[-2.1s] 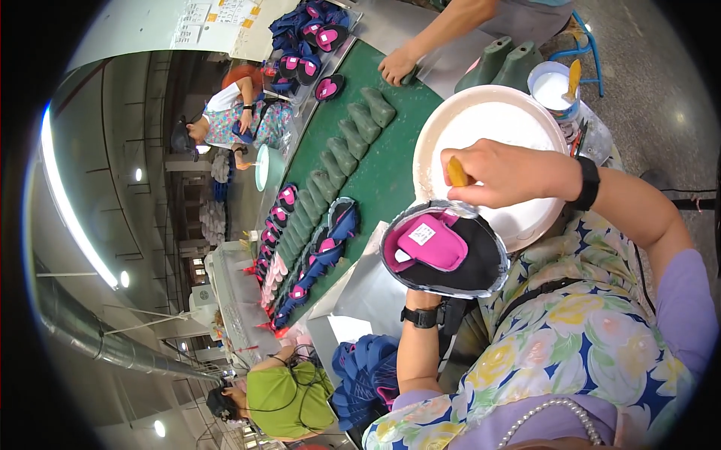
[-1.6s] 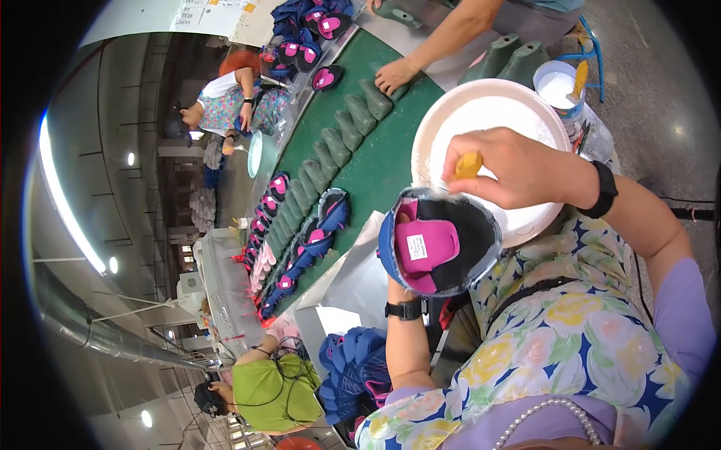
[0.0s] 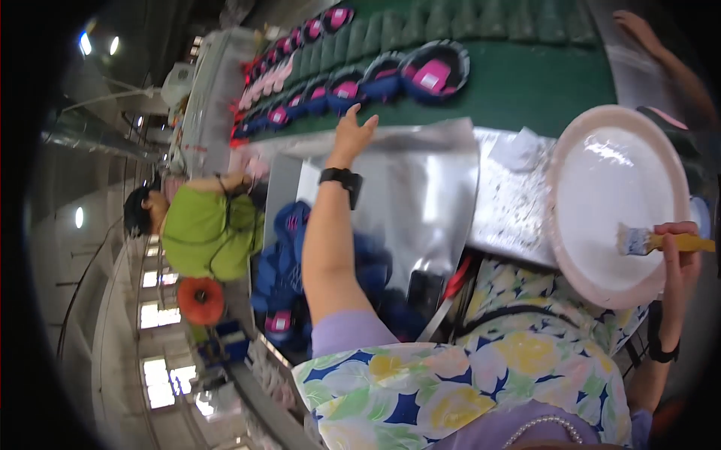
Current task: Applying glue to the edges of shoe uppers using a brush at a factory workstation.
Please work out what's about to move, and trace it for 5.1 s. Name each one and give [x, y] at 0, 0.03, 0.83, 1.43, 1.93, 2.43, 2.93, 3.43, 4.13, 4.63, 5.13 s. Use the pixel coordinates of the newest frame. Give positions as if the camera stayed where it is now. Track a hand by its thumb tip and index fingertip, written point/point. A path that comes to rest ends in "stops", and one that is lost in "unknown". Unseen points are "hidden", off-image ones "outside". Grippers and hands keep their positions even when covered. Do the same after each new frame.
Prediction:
yellow-handled glue brush: [665, 241] [661, 241] [663, 254] [600, 200] [657, 184] [660, 187] [639, 216] [618, 256] [656, 250] [644, 268] [664, 233]
navy and pink shoe upper: hidden hidden [438, 161] [434, 159] [452, 171] [545, 166] [536, 158] hidden hidden hidden [467, 89]
left hand: [377, 120]/[355, 105] [373, 140]/[351, 125] [410, 116]/[401, 108] [475, 168]/[476, 150] [398, 135]/[423, 118] [529, 162]/[508, 109] [524, 152]/[507, 104] unknown
right hand: [660, 241]/[661, 235] [663, 239]/[662, 232] [660, 248]/[661, 243] [597, 211]/[601, 203] [649, 200]/[653, 194] [655, 183]/[661, 185] [644, 207]/[640, 197] [606, 260]/[618, 252] [636, 265]/[651, 247] [627, 279]/[638, 266] [664, 231]/[668, 227]

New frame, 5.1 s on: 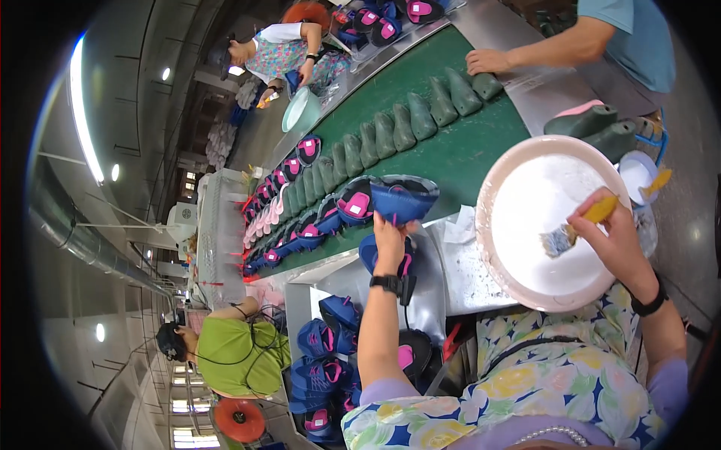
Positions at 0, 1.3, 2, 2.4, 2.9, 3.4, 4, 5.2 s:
yellow-handled glue brush: [579, 225] [544, 173] [552, 214] [554, 236] [572, 198] [592, 202] [623, 188] [593, 225]
navy and pink shoe upper: [381, 255] [457, 248] [479, 219] [498, 276] [519, 267] [501, 246] [438, 202] [426, 174]
left hand: [395, 211]/[393, 203] [416, 224]/[431, 205] [451, 230]/[436, 206] [473, 238]/[491, 222] [470, 246]/[476, 224] [448, 247]/[446, 225] [420, 216]/[416, 210] [429, 279]/[415, 271]
right hand: [578, 223]/[583, 216] [540, 196]/[544, 183] [545, 210]/[551, 206] [545, 253]/[551, 236] [562, 217]/[567, 204] [581, 220]/[582, 204] [622, 188]/[624, 181] [590, 224]/[591, 219]

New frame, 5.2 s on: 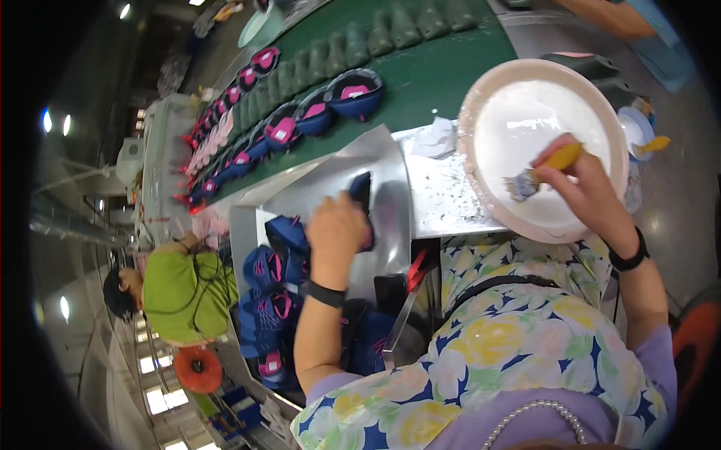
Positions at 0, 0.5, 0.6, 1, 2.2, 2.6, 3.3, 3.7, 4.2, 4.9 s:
yellow-handled glue brush: [544, 171] [517, 184] [536, 167] [544, 107] [559, 133] [533, 162] [572, 133] [570, 145] [604, 148] [585, 164]
navy and pink shoe upper: [358, 210] [421, 206] [407, 205] [484, 178] [489, 170] [547, 228] [510, 169] [443, 133] [374, 81] [372, 85]
left hand: [357, 206]/[342, 197] [392, 222]/[413, 204] [377, 208]/[387, 187] [381, 141]/[398, 117] [408, 147]/[387, 117] [466, 191]/[462, 154] [414, 156]/[405, 122] [387, 157]/[380, 133] [365, 103]/[354, 91] [297, 222]/[292, 214]
right hand: [540, 169]/[543, 164] [521, 193]/[528, 180] [534, 184]/[537, 168] [538, 127]/[557, 117] [542, 148]/[552, 127] [523, 175]/[532, 158] [556, 149]/[562, 131] [559, 158]/[567, 144] [604, 148]/[606, 138] [582, 162]/[586, 153]

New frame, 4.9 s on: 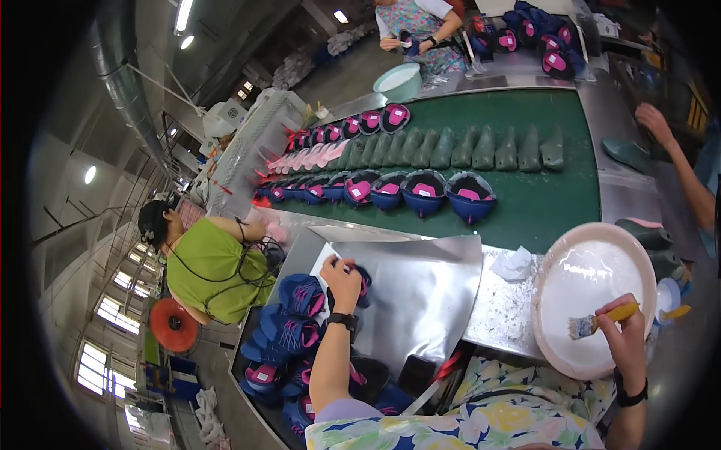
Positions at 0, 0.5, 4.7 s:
yellow-handled glue brush: [603, 319] [616, 306] [616, 313]
navy and pink shoe upper: [353, 283] [461, 305] hidden
left hand: [354, 274]/[353, 266] [431, 316]/[448, 301] unknown
right hand: [601, 317]/[607, 311] [609, 306]/[613, 301] [609, 321]/[615, 311]

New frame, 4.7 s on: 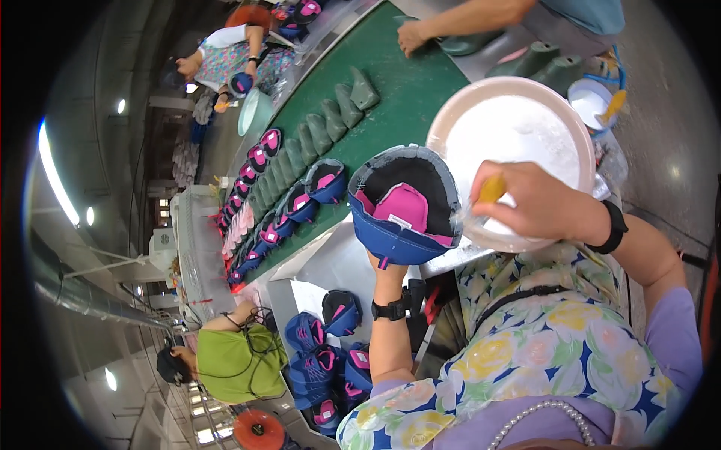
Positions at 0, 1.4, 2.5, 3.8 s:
yellow-handled glue brush: [487, 196] [520, 172] [513, 150] [494, 154]
navy and pink shoe upper: [341, 312] [345, 315] [386, 256] [476, 179]
right hand: [482, 210]/[484, 194] [518, 183]/[522, 174] [510, 163]/[512, 155] [482, 151]/[493, 146]

